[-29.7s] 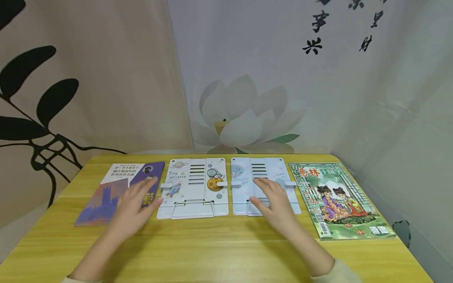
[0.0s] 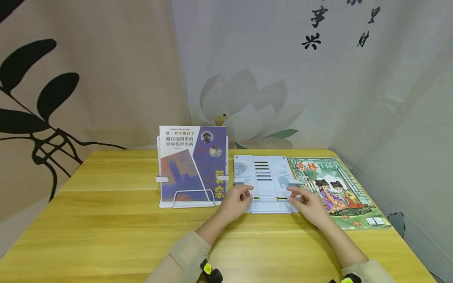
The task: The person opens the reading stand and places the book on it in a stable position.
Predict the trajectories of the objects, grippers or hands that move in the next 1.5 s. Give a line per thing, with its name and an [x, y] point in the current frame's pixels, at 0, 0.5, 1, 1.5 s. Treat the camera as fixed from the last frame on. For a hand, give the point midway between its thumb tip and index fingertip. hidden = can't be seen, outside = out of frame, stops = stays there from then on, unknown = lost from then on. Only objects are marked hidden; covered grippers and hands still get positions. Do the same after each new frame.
left hand: [248, 193] [246, 178] stops
right hand: [283, 194] [284, 175] stops

